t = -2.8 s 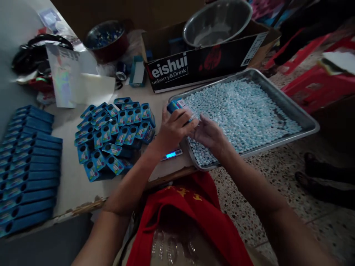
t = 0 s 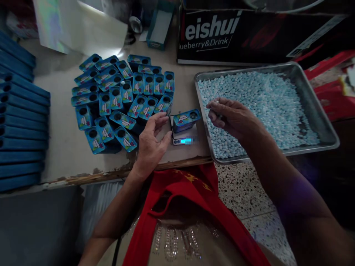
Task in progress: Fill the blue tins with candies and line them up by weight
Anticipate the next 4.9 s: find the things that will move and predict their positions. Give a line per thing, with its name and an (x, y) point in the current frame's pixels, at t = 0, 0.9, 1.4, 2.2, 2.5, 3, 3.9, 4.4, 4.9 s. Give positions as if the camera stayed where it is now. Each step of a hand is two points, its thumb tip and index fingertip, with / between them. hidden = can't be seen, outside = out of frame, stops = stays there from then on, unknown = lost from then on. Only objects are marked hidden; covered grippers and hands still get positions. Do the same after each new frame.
blue candy tin: (186, 119) (186, 118) (215, 105) (193, 110) (187, 117) (188, 118) (188, 118) (197, 118) (198, 119)
left hand: (169, 133)/(166, 114) (188, 126)/(183, 115) (210, 108)/(222, 106) (198, 116)/(189, 104) (191, 125)/(181, 110) (167, 116)/(162, 106) (170, 118)/(171, 109) (195, 129)/(196, 108) (192, 119)/(202, 113)
right hand: (208, 103)/(208, 109) (225, 109)/(227, 100) unknown

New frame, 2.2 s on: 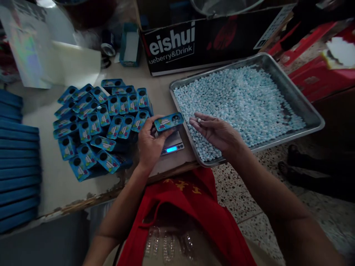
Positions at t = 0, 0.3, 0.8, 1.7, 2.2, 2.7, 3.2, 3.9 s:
blue candy tin: (169, 123) (166, 130) (162, 133) (162, 133) (176, 129) (176, 130) (186, 118) (158, 129)
left hand: (175, 128)/(165, 118) (171, 137)/(159, 124) (139, 137)/(132, 129) (147, 136)/(143, 129) (178, 139)/(173, 120) (172, 131)/(179, 123) (183, 120)/(188, 110) (169, 136)/(160, 121)
right hand: (198, 122)/(199, 113) (187, 117)/(188, 119) (184, 116)/(187, 117) (167, 124)/(169, 122) (193, 105)/(188, 97) (188, 108)/(184, 112) (202, 120)/(200, 116) (191, 108)/(189, 105)

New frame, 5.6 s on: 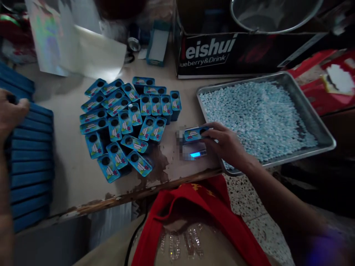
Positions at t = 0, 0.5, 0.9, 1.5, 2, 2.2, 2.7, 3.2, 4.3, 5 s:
blue candy tin: (196, 134) (197, 133) (197, 133) (197, 133) (214, 125) (222, 123) (224, 121) (204, 130) (202, 136) (204, 135)
handful of pale blue candies: hidden hidden hidden hidden (257, 105) (254, 107) (250, 110) hidden (240, 131) hidden
right hand: (200, 139)/(198, 141) (226, 137)/(224, 126) (244, 108)/(248, 113) (231, 123)/(237, 126) (255, 88)/(234, 102) (258, 82)/(233, 93) (268, 78)/(255, 95) unknown

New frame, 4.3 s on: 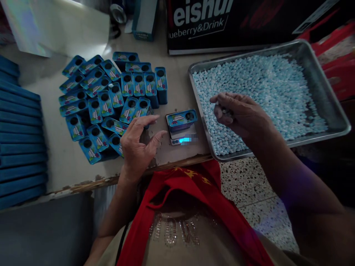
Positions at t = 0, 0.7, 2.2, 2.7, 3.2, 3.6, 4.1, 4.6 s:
blue candy tin: (141, 109) (141, 109) (189, 119) (183, 117) (183, 117) (183, 117) (198, 108) (212, 104)
handful of pale blue candies: hidden hidden hidden hidden hidden (263, 101) (242, 91) (248, 88)
left hand: (165, 130)/(159, 119) (191, 127)/(192, 112) (28, 79)/(4, 66) unknown
right hand: (212, 95)/(212, 103) (213, 100)/(215, 100) (192, 122)/(190, 126) (223, 110)/(220, 108) (240, 86)/(247, 96) (265, 86)/(262, 91) (246, 64)/(248, 78) (274, 37)/(244, 67)

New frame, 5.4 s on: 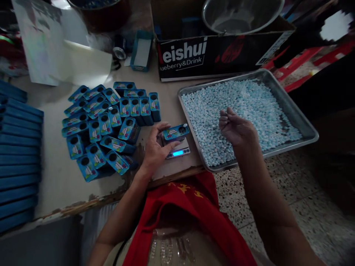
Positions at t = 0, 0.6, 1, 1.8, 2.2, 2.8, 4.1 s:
blue candy tin: (175, 133) (184, 132) (177, 133) stops
left hand: (180, 140)/(169, 126) (189, 126)/(192, 123) (174, 131)/(173, 131) (152, 139)/(153, 138) (155, 138)/(156, 138) (167, 136)/(167, 134) (168, 142)/(167, 128)
right hand: (222, 113)/(226, 111) (202, 124)/(205, 121) (201, 131)/(200, 129) (190, 128)/(181, 133) (202, 123)/(195, 124) (215, 131)/(211, 130) (183, 126)/(182, 126)

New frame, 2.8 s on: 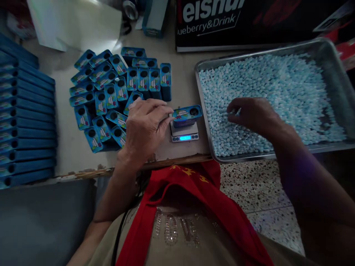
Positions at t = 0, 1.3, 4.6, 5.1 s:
blue candy tin: (165, 75) (165, 75) (187, 111) (189, 111)
left hand: (173, 115)/(174, 113) (175, 123)/(176, 107) unknown
right hand: (230, 117)/(226, 116) (194, 106)/(193, 107) (196, 114)/(195, 111) (217, 110)/(212, 106)

